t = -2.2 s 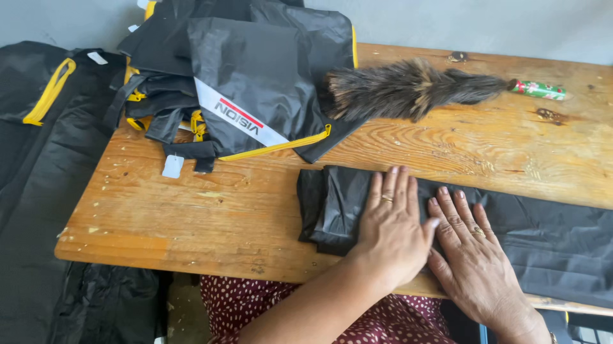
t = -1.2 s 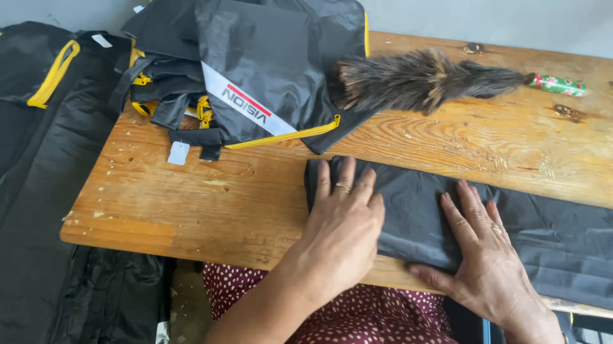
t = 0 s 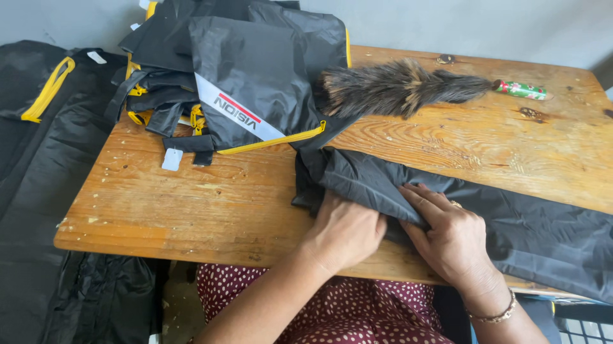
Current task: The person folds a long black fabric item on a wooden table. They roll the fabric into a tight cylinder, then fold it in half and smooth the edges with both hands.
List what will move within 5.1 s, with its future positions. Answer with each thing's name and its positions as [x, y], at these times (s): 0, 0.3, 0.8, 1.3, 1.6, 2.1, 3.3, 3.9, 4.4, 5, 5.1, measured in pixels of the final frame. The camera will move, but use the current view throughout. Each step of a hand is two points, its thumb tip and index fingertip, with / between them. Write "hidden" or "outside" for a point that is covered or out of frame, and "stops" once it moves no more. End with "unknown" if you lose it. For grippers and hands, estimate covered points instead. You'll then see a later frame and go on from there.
long folded black fabric: [493, 229] [493, 223] [488, 218] [494, 217] [495, 212] [505, 207] [494, 195] [493, 202] [476, 203] [473, 201] [472, 199]
left hand: [388, 215]/[375, 213] [369, 200]/[367, 184] [367, 177]/[354, 182] [361, 180]/[349, 183] [333, 191]/[297, 155] [334, 183]/[357, 167] [403, 184]/[392, 144] [427, 184]/[395, 141] [402, 185]/[377, 143] [341, 179]/[302, 142] [398, 193]/[360, 142]
right hand: [403, 218]/[402, 187] [418, 225]/[413, 181] [450, 202]/[436, 169] [452, 219]/[420, 189] [454, 221]/[416, 194] [451, 225]/[428, 185] [412, 213]/[411, 160] [414, 207]/[439, 159] [406, 212]/[433, 162] [399, 214]/[424, 162] [400, 214]/[424, 163]

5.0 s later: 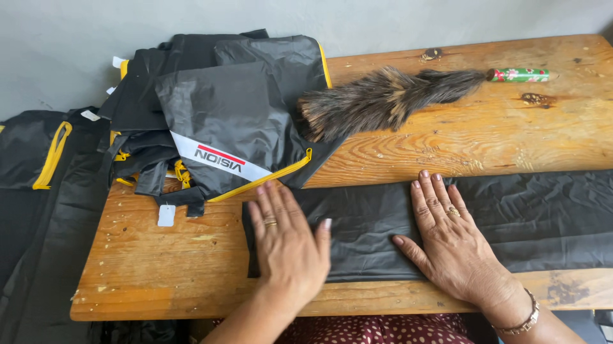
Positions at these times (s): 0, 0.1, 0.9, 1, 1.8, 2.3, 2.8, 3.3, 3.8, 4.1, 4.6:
left hand: [329, 217]/[281, 187] [385, 231]/[339, 181] [316, 220]/[282, 185] [313, 230]/[273, 195] [359, 217]/[324, 176] [391, 235]/[348, 185] [330, 221]/[294, 187] [439, 233]/[393, 188] [314, 224]/[273, 194] [426, 248]/[388, 190] [379, 252]/[340, 203]
right hand: [396, 242]/[414, 184] [397, 241]/[415, 184] [399, 240]/[418, 184] [400, 241]/[418, 183] [403, 237]/[422, 181] [395, 244]/[411, 187] [394, 245]/[410, 188] [409, 240]/[409, 191] [395, 245]/[410, 188] [401, 244]/[410, 191] [389, 252]/[402, 197]

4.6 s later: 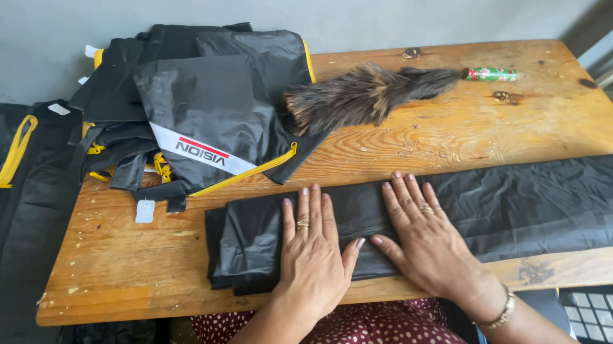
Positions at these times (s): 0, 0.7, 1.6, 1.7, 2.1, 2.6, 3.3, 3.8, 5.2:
long folded black fabric: [441, 220] [375, 237] [306, 264] [303, 262] [289, 263] [277, 265] [272, 268] [268, 270] [262, 265]
left hand: [363, 240]/[325, 193] [352, 245]/[320, 203] [412, 244]/[373, 189] [401, 252]/[363, 196] [387, 244]/[353, 195] [350, 255]/[338, 203] [351, 253]/[335, 201] [343, 258]/[328, 204] [374, 242]/[351, 203]
right hand: [373, 241]/[385, 186] [386, 240]/[395, 190] [341, 265]/[343, 206] [338, 266]/[343, 207] [386, 222]/[392, 177] [393, 224]/[389, 181] [395, 215]/[403, 173] [398, 219]/[400, 176] [419, 282]/[403, 197]

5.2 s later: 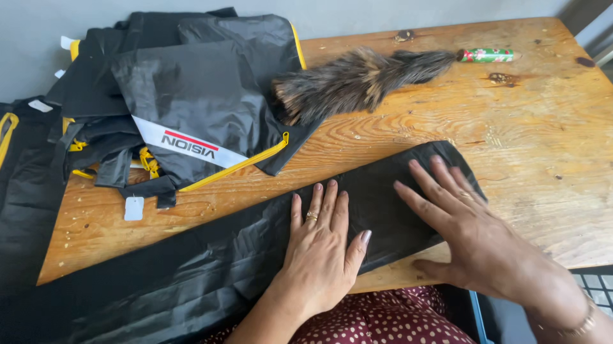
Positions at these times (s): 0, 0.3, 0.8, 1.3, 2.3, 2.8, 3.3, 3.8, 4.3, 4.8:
long folded black fabric: [254, 260] [254, 258] [258, 258] [255, 259] [254, 251] [256, 252] [248, 250] [252, 249] stops
left hand: [368, 233]/[344, 194] [398, 284]/[354, 191] [341, 220]/[343, 192] [343, 212]/[349, 189] [337, 217]/[345, 187] [341, 219]/[346, 194] [328, 215]/[348, 201] [332, 214]/[346, 204] [346, 231]/[352, 192] [339, 212]/[346, 186]
right hand: [415, 271]/[397, 185] [454, 213]/[427, 182] [411, 254]/[396, 236] [418, 248]/[396, 230] [415, 194]/[424, 196] [415, 192]/[410, 179] [405, 176]/[436, 185] [362, 294]/[342, 247] [351, 258]/[366, 245] [366, 266]/[354, 241]

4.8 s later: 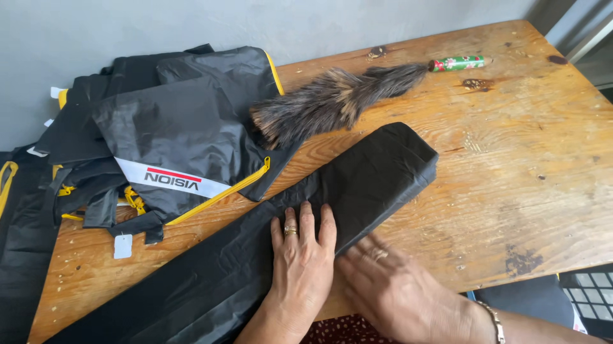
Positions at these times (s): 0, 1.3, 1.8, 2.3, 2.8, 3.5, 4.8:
long folded black fabric: [235, 275] [233, 269] [233, 265] [228, 269] [230, 275] [220, 274] [239, 289]
left hand: [318, 232]/[323, 206] [325, 245]/[341, 202] [323, 239]/[323, 197] [325, 237]/[326, 203] [331, 261]/[330, 226] [346, 240]/[323, 207] [328, 252]/[281, 214]
right hand: [344, 286]/[333, 262] [422, 206]/[438, 223] [380, 174]/[383, 132] [336, 197]/[330, 158] [339, 196]/[329, 162] [356, 159]/[364, 123] [343, 184]/[350, 164]

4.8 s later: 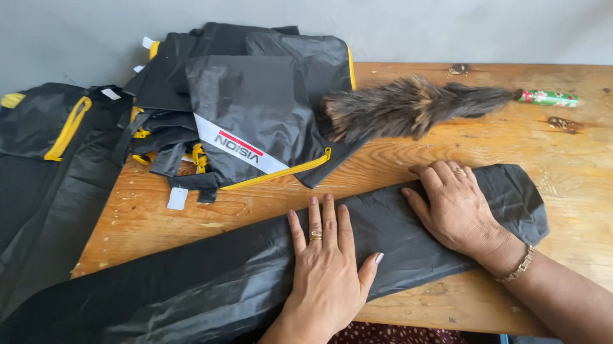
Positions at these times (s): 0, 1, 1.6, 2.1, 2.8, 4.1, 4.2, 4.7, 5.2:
long folded black fabric: [283, 268] [295, 258] [293, 256] [292, 256] [287, 259] [290, 260] [291, 258] stops
left hand: [381, 256]/[343, 205] [374, 266]/[343, 207] [384, 263]/[337, 209] [380, 263]/[336, 206] [378, 263]/[336, 207] [371, 261]/[330, 208] stops
right hand: [405, 192]/[417, 174] [341, 287]/[343, 218] [381, 253]/[386, 197] [452, 203]/[457, 164] [422, 217]/[429, 180] [448, 183]/[469, 146] [441, 194]/[476, 146] [443, 213]/[459, 166] [420, 229]/[429, 181]

